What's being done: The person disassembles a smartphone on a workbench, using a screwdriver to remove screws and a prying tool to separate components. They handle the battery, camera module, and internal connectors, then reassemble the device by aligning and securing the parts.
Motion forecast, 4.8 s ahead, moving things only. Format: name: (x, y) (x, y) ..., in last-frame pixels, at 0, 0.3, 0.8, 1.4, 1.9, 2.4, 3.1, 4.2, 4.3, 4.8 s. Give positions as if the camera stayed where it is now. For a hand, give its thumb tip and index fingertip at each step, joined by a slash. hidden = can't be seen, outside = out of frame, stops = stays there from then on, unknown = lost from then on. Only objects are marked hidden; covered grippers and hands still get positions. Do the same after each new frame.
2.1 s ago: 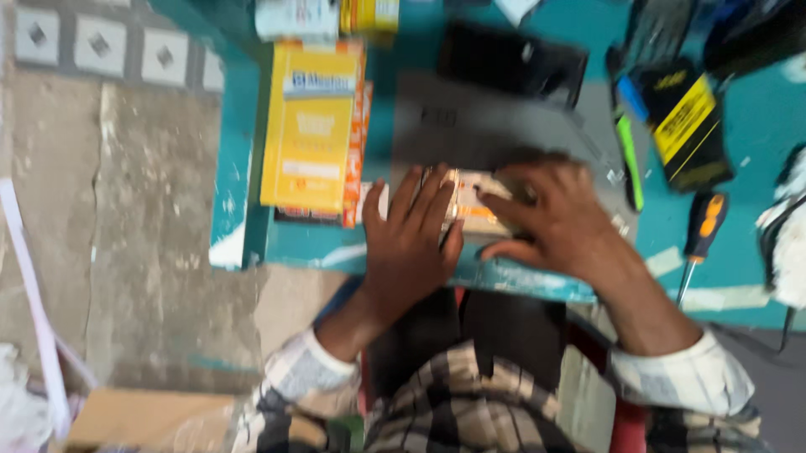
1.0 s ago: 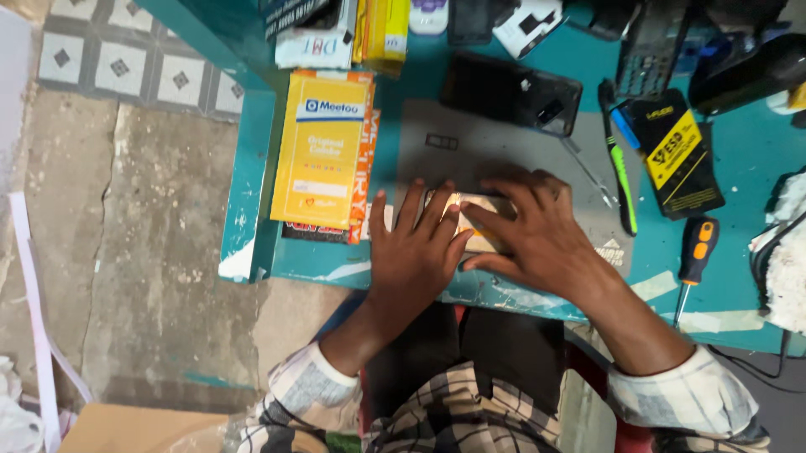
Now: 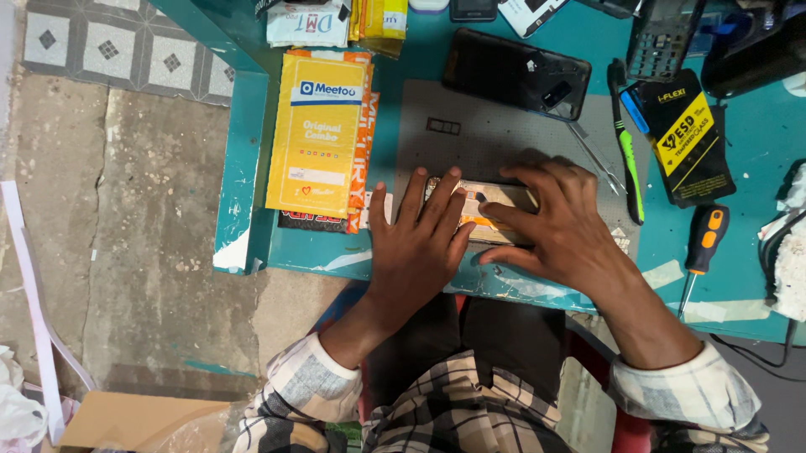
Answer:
left hand: (468, 227)/(455, 192) (468, 224)/(462, 183) (468, 220)/(468, 178) (464, 222)/(464, 181) (462, 221)/(456, 185) (466, 230)/(452, 192) (466, 241)/(465, 220) (435, 195)/(443, 176) (434, 195)/(442, 178) (428, 185)/(437, 176)
right hand: (486, 270)/(490, 214) (482, 255)/(484, 199) (474, 253)/(478, 192) (470, 256)/(473, 185) (476, 265)/(469, 186) (534, 269)/(558, 168) (531, 272)/(533, 238) (530, 254)/(535, 205) (533, 253)/(537, 203) (552, 84)/(554, 53)

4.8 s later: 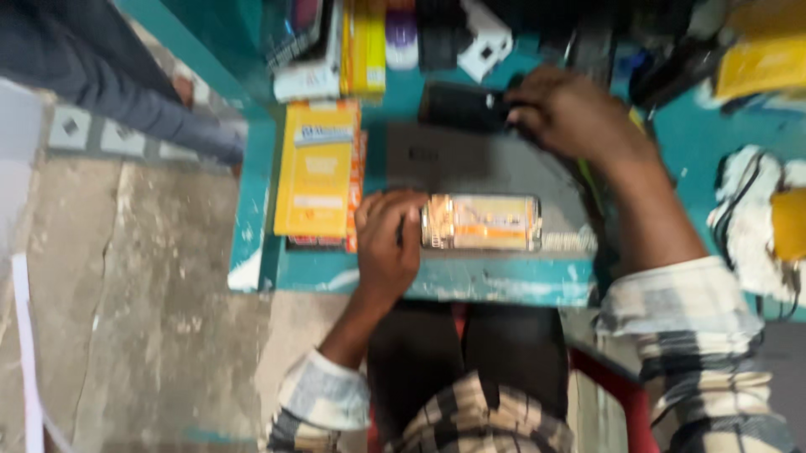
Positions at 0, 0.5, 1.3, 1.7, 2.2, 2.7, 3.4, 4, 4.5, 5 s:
green and black brush: (584, 170) (584, 170) (584, 170) (584, 170) (584, 170) (584, 170) (584, 170) (584, 170) (582, 163) (586, 73)
black motherboard cover with white sticker: (489, 108) (489, 108) (489, 108) (489, 108) (493, 109) (496, 88) (461, 218) (434, 231) (412, 233) (413, 230)
small black plastic speaker bracket: hidden hidden (500, 94) (485, 143) (482, 156) stops
left hand: (416, 207)/(423, 199) (424, 210)/(427, 201) (430, 223)/(426, 192) (433, 227)/(432, 198) (435, 228)/(437, 203) (432, 225)/(435, 200) (460, 284)/(451, 226) (454, 277)/(422, 198) (372, 263)/(416, 192) (372, 251)/(432, 192)
right hand: (511, 118)/(508, 94) (505, 99)/(506, 94) (508, 94)/(496, 95) (500, 153)/(491, 139) (504, 128)/(520, 94) (500, 119)/(516, 58) (456, 227)/(423, 157) (514, 135)/(516, 120) (558, 146)/(571, 138) (603, 105)/(591, 72)

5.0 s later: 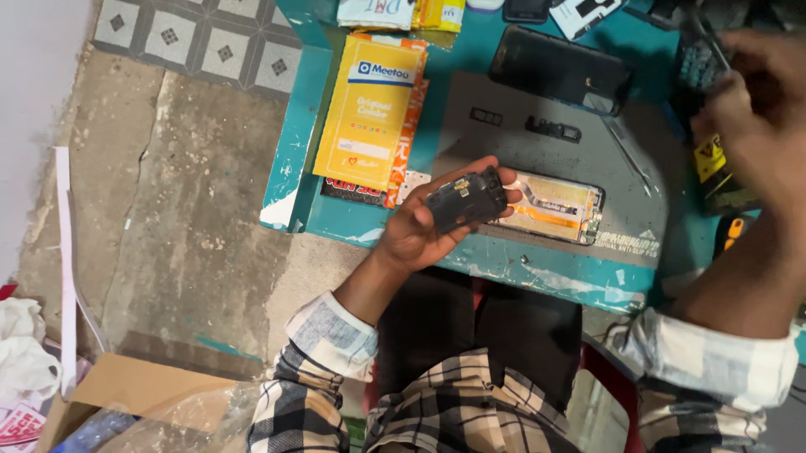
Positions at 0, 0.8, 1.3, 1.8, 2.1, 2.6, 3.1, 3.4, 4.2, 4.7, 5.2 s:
green and black brush: (712, 50) (566, 261) (557, 281) (529, 280) (585, 263) (568, 213) (572, 194) (568, 181) (581, 199) (581, 201) (618, 166)
black motherboard cover with white sticker: (466, 200) (489, 217) (472, 199) (466, 200) (487, 221) (479, 214) (482, 219) (473, 214) (478, 195) (477, 194) (487, 200)
left hand: (415, 213)/(490, 161) (452, 221)/(514, 182) (438, 216)/(495, 173) (439, 218)/(493, 170) (452, 223)/(514, 192) (455, 202)/(509, 195) (457, 198)/(503, 209) (452, 193)/(497, 208) (440, 182)/(494, 181) (442, 175)/(490, 184) (452, 179)/(507, 192)
right hand: (717, 93)/(715, 50) (536, 252)/(536, 228) (547, 281)/(546, 256) (528, 289)/(523, 261) (545, 260)/(549, 238) (510, 216)/(509, 196) (492, 203)/(502, 190) (485, 212)/(490, 201) (494, 216)/(510, 199) (499, 215)/(512, 201) (522, 213)/(535, 192)

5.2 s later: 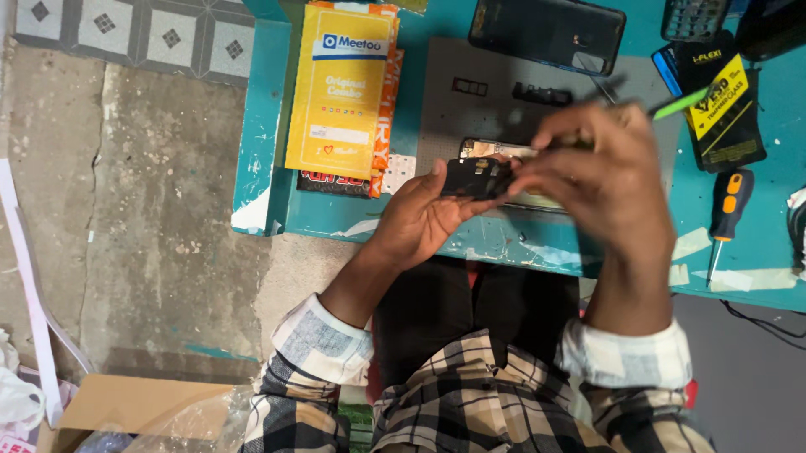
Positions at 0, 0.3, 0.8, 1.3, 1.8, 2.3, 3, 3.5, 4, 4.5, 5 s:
green and black brush: (617, 128) (617, 114) (587, 203) (576, 204) (576, 198) (585, 185) (622, 140) (603, 130) (569, 158) (573, 156) (604, 171)
black motherboard cover with white sticker: (477, 177) (483, 185) (467, 179) (491, 181) (479, 172) (480, 172) (491, 190) (507, 206) (483, 190) stops
left hand: (438, 157)/(497, 166) (447, 169)/(499, 167) (430, 169)/(463, 164) (472, 180)/(505, 167) (463, 174)/(495, 159) (464, 175)/(496, 161) (472, 184)/(506, 178) (492, 204)/(519, 189) (451, 168)/(505, 170) (460, 166)/(502, 169) (470, 175)/(501, 171)
right hand: (515, 188)/(527, 164) (508, 188)/(519, 175) (519, 216)/(530, 190) (503, 229)/(500, 211) (502, 201)/(500, 193) (514, 195)/(505, 183) (558, 160)/(533, 161) (524, 174)/(517, 175) (500, 214)/(494, 201) (509, 205)/(489, 199) (526, 195)/(515, 192)

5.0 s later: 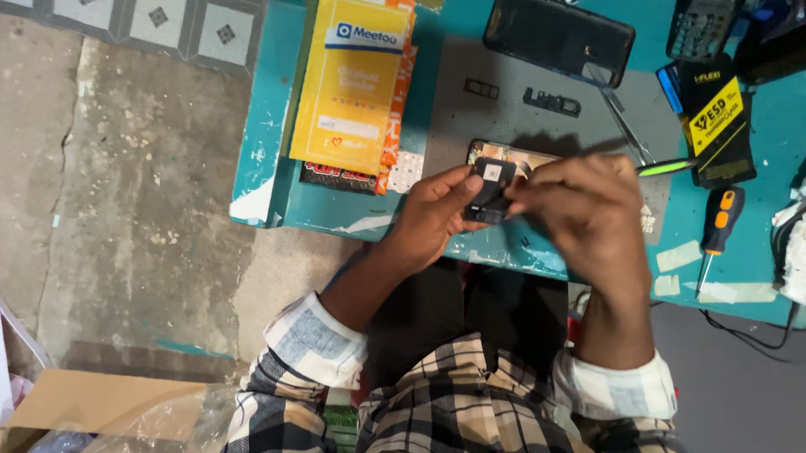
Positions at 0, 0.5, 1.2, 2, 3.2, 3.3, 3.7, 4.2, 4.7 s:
green and black brush: (607, 180) (682, 205) (625, 259) (589, 196) (670, 202) (700, 199) (721, 164) (699, 179) hidden
black motherboard cover with white sticker: (489, 190) (466, 180) (489, 208) (500, 222) (484, 207) (466, 191) (453, 176) (448, 179) (442, 180)
left hand: (473, 177)/(503, 175) (448, 180)/(475, 162) (486, 219)/(501, 197) (496, 228)/(513, 196) (482, 210)/(494, 182) (464, 194)/(475, 165) (448, 181)/(446, 146) (443, 185)/(437, 157) (433, 180)/(429, 158)
right hand: (528, 200)/(519, 196) (644, 187)/(660, 169) (584, 237)/(593, 221) (533, 198)/(521, 191) (639, 185)/(647, 164) (674, 189)/(690, 163) (709, 171)/(718, 160) (685, 176)/(697, 162) (627, 128)/(649, 91)

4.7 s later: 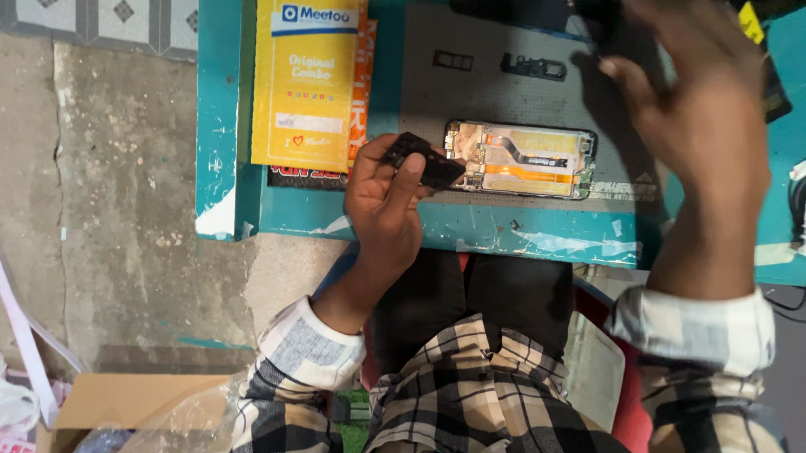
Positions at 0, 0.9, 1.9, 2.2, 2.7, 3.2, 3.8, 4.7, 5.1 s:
black motherboard cover with white sticker: (423, 162) (428, 169) (491, 196) (491, 190) (510, 218) (508, 176) (474, 169) (475, 168) (482, 165)
black phone back cover: (535, 13) (591, 13) (633, 17) (592, 27) stops
left hand: (413, 164)/(407, 140) (416, 172)/(412, 151) (470, 222)/(477, 222) (467, 218)/(487, 212) (504, 262)/(512, 243) (464, 208)/(491, 186) (471, 210)/(455, 138) (433, 200)/(442, 141) (438, 193)/(452, 137)
right hand: (625, 83)/(647, 37) (639, 60)/(676, 11) (648, 47)/(666, 43) (619, 71)/(658, 23) (535, 287)/(539, 219) (514, 221)/(528, 164) (490, 219)/(498, 139) (492, 215)/(494, 145) (494, 206)/(487, 163)

